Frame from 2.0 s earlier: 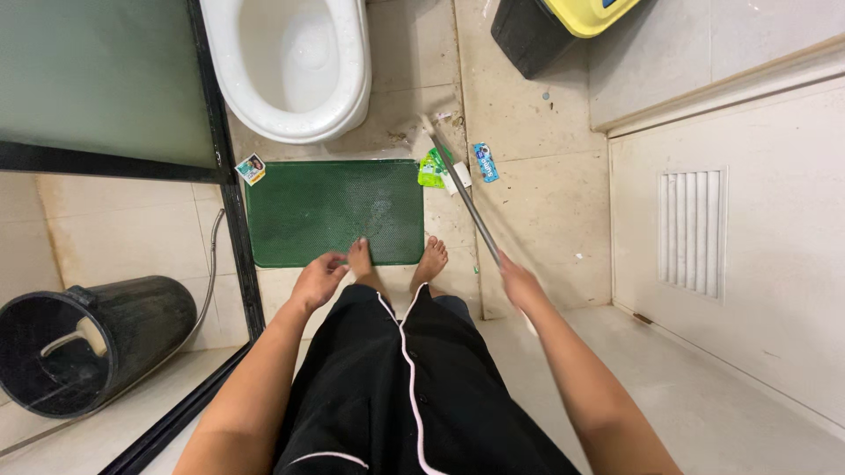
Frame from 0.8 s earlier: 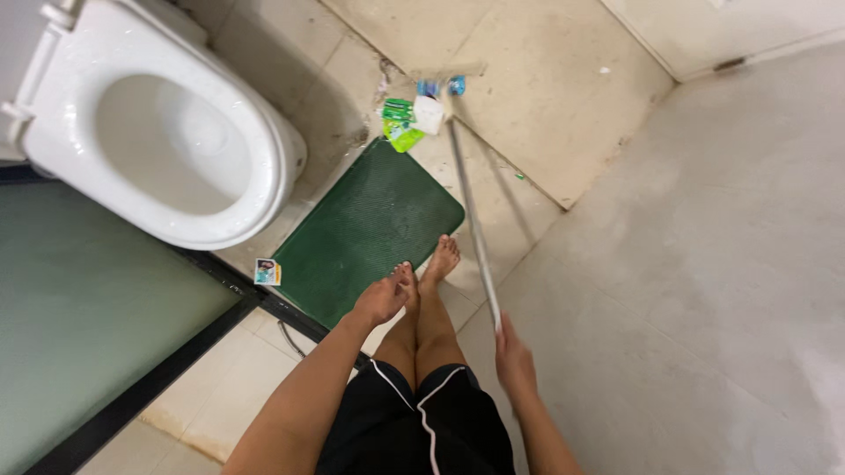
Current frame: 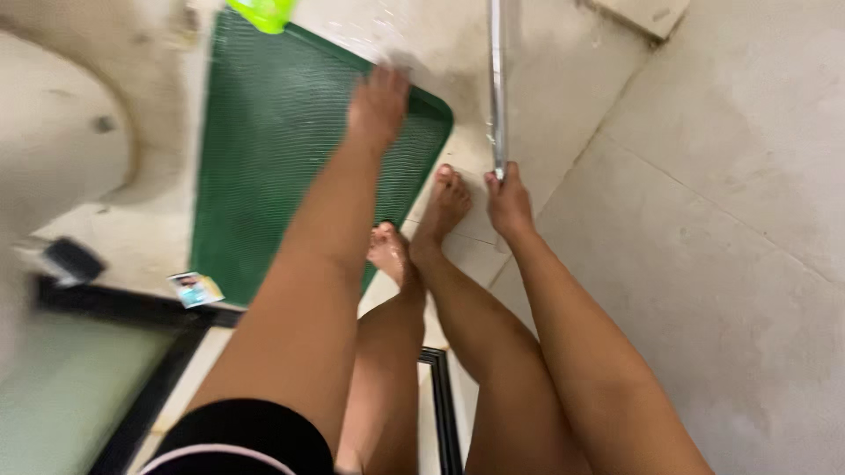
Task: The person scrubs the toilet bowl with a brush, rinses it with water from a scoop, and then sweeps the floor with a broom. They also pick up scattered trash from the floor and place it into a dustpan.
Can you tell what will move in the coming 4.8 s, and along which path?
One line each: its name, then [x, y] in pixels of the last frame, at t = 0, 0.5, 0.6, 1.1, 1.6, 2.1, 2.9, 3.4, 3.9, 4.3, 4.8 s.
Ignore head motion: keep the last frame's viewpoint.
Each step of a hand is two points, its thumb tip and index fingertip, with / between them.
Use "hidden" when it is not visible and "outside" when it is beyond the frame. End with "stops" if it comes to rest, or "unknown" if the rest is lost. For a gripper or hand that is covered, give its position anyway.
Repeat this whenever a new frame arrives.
metal-handled floor squeegee: [499, 79] [510, 76] [521, 84] [660, 201] outside outside hidden hidden hidden hidden hidden
green rubber mat: [291, 152] [279, 164] [277, 184] [234, 286] [147, 296] hidden hidden outside hidden hidden hidden
left hand: [389, 108]/[398, 67] [380, 119]/[375, 118] [376, 153]/[371, 151] [210, 381]/[216, 357] unknown
right hand: [488, 169]/[497, 171] [502, 185]/[509, 190] [513, 210]/[519, 220] [617, 447]/[626, 467] [720, 465]/[713, 473] outside unknown

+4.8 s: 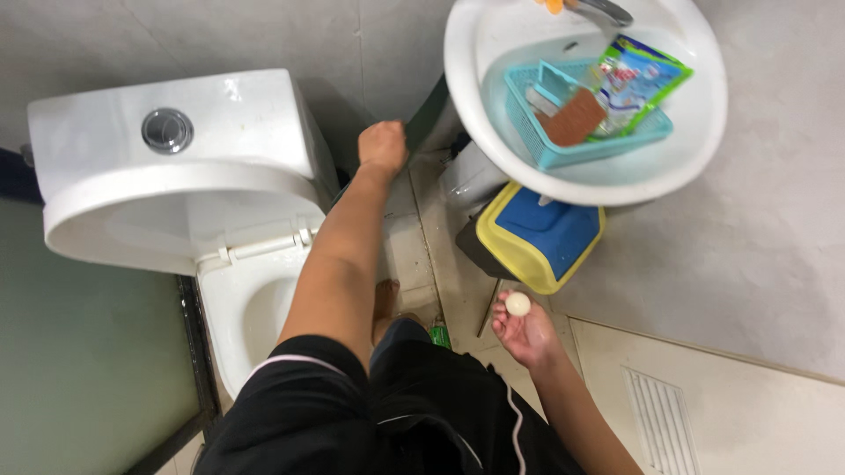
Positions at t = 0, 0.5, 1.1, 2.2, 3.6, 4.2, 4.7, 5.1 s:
metal-handled floor squeegee: [508, 302] [488, 277] [507, 322] outside outside [171, 402] [202, 444] outside
green rubber mat: [420, 125] [405, 101] [245, 332] stops
long-handled toilet brush: hidden hidden hidden [215, 356] [215, 356] [215, 356] [249, 399] outside
left hand: [400, 144]/[398, 137] [415, 78]/[423, 74] [398, 158]/[394, 137] outside outside outside outside outside
right hand: [516, 294]/[505, 297] [497, 268]/[487, 272] [523, 336]/[516, 327] outside outside [186, 465]/[195, 438] outside outside

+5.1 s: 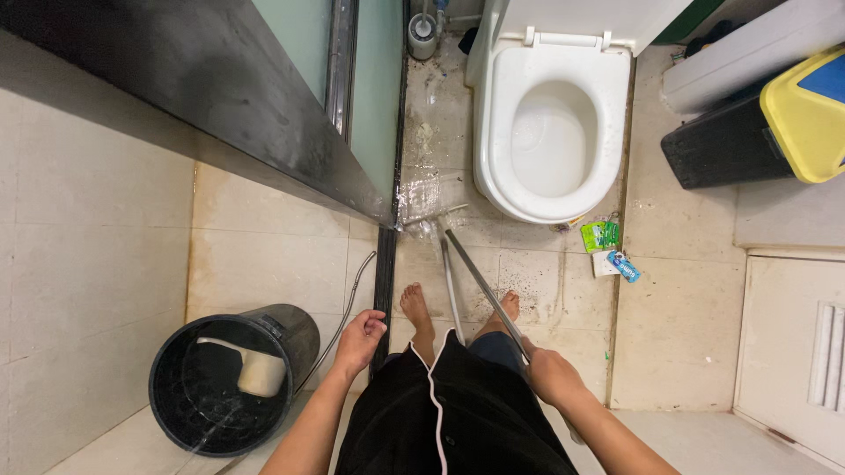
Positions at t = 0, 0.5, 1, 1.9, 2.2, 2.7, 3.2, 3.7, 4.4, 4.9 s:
metal-handled floor squeegee: [495, 303] [454, 153] [482, 256] [454, 144] [475, 234] [516, 337] [507, 338] [606, 372] [565, 361] [558, 366]
long-handled toilet brush: [452, 290] [452, 290] [452, 290] [452, 290] [452, 290] [452, 290] [452, 290] [452, 290] [452, 290] [461, 330]
left hand: [382, 327]/[381, 318] [368, 362]/[368, 351] [380, 346]/[380, 335] [357, 375]/[355, 365] [370, 360]/[371, 352] [389, 331]/[389, 323] [397, 312]/[397, 304] [430, 318]/[431, 309] [466, 291]/[463, 291] [473, 288]/[465, 287]
right hand: [527, 359]/[524, 328] [466, 210]/[472, 193] [507, 314]/[506, 286] [464, 190]/[464, 181] [493, 275]/[491, 257] [551, 398]/[546, 375] [558, 421]/[546, 384] [619, 466]/[624, 454] [517, 367]/[513, 368] [507, 375]/[502, 379]

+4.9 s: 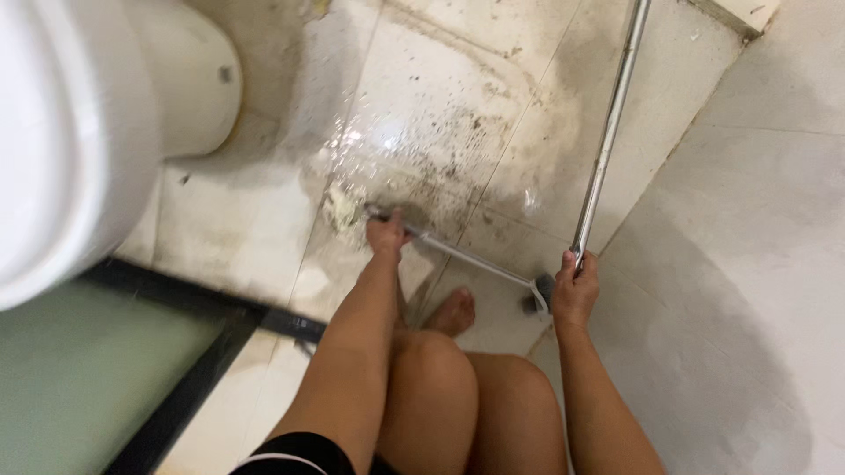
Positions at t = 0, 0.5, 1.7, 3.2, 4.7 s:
metal-handled floor squeegee: [610, 132] [574, 363] hidden hidden hidden
long-handled toilet brush: [462, 255] [284, 423] outside outside outside
left hand: [400, 210]/[396, 217] outside/[167, 470] outside outside outside
right hand: [567, 253]/[570, 256] outside unknown

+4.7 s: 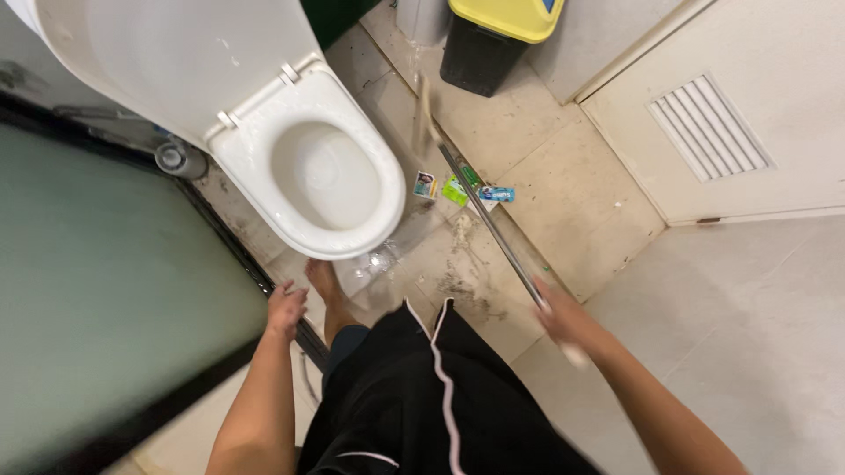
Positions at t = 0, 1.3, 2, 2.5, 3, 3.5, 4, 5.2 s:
metal-handled floor squeegee: [495, 235] [478, 207] [503, 279] [518, 292] [549, 295] [543, 357] [487, 286] [598, 167]
blue sachet: [496, 194] [496, 194] [496, 194] [496, 194] [496, 194] [497, 246] [497, 258] [497, 258]
white paper scrap: [483, 207] [483, 207] [483, 207] [483, 207] [483, 207] [511, 239] stops
left hand: [309, 290]/[297, 280] [371, 413]/[356, 399] [376, 387]/[364, 371] [351, 419]/[338, 403] [372, 392]/[361, 375] [364, 398]/[352, 381] [372, 364]/[364, 346] [455, 189]/[445, 179]
right hand: [537, 315]/[533, 281] [512, 261]/[507, 233] [541, 324]/[537, 318] [555, 344]/[548, 328] [572, 348]/[566, 334] [565, 414]/[564, 392] [522, 349]/[517, 330] [585, 185]/[578, 190]

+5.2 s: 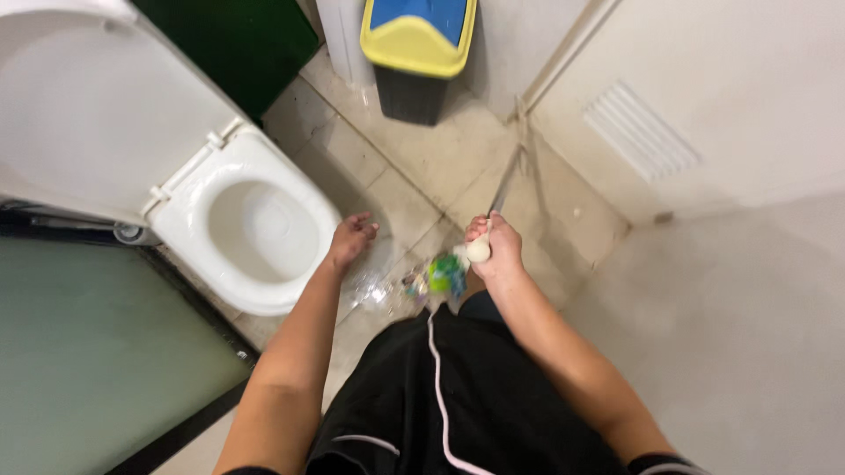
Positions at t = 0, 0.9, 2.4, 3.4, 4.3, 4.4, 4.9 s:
metal-handled floor squeegee: [500, 195] [526, 190] [523, 195] [355, 275] [194, 404] stops
left hand: [373, 231]/[367, 221] [395, 97]/[398, 98] [462, 149]/[457, 145] [358, 275]/[362, 258] [210, 393]/[200, 396] [208, 389]/[198, 393] [202, 386]/[189, 390]
right hand: [492, 214]/[485, 221] [482, 216]/[483, 219] [484, 205]/[469, 212] [337, 291]/[335, 297] [414, 370]/[416, 369] [417, 371]/[419, 370] [421, 380]/[423, 378]

